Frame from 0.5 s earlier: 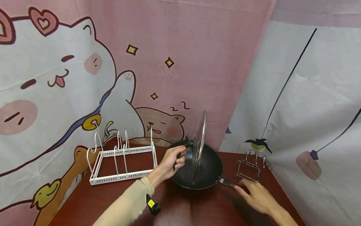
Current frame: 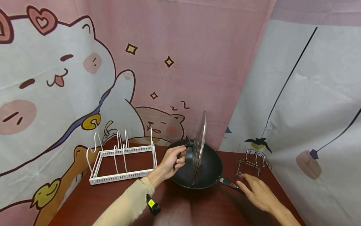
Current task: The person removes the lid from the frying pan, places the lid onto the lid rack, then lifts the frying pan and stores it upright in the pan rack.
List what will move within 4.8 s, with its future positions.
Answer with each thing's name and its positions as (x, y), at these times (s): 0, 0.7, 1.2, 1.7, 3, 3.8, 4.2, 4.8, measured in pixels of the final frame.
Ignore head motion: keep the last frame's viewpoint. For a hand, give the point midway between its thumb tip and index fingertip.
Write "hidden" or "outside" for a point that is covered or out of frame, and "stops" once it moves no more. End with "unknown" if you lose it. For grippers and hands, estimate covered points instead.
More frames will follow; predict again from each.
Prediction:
glass pan lid with black handle: (199, 148) (200, 147) (200, 148) (202, 149) (202, 150) (204, 150) stops
right hand: (242, 180) (252, 168) (261, 162) (266, 159) (270, 156) stops

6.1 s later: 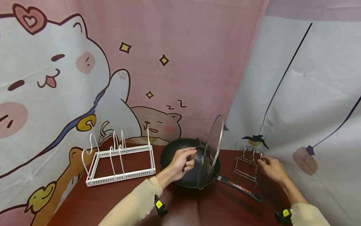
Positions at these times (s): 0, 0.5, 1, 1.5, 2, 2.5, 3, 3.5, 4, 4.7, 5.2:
glass pan lid with black handle: (211, 152) (214, 151) (215, 150) (218, 148) (222, 147) (224, 145) (227, 142) (229, 141) (232, 140) (241, 141) (247, 140)
left hand: (202, 151) (204, 151) (206, 151) (208, 149) (212, 148) (214, 147) (215, 144) (217, 143) (221, 142) (229, 144) (234, 143)

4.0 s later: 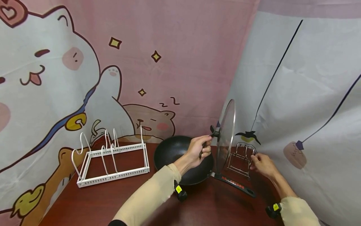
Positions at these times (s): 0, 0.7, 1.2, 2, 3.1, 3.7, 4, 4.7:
glass pan lid with black handle: (226, 137) (234, 137) (240, 137) (242, 134) (243, 139) (242, 141) (244, 144) (245, 146)
left hand: (215, 139) (222, 141) (227, 140) (230, 139) (234, 144) (234, 145) (235, 146) (236, 148)

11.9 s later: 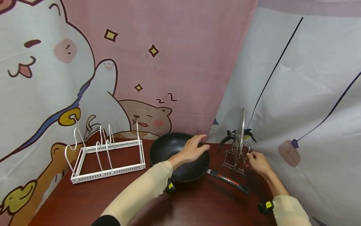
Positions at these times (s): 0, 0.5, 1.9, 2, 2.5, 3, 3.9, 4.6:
left hand: (212, 140) (201, 142) (184, 147) (184, 148) (180, 150) (176, 152) (164, 159) (160, 164)
right hand: (252, 158) (253, 157) (254, 154) (254, 153) (253, 149) (255, 145) (249, 145) (241, 149)

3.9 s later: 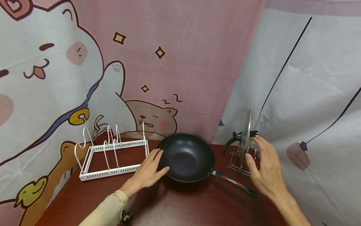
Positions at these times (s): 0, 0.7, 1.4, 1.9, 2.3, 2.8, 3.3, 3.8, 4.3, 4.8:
right hand: (255, 146) (247, 150) (226, 163) (218, 170) (216, 174) (219, 174) (221, 173) (222, 172) (223, 175) (223, 178)

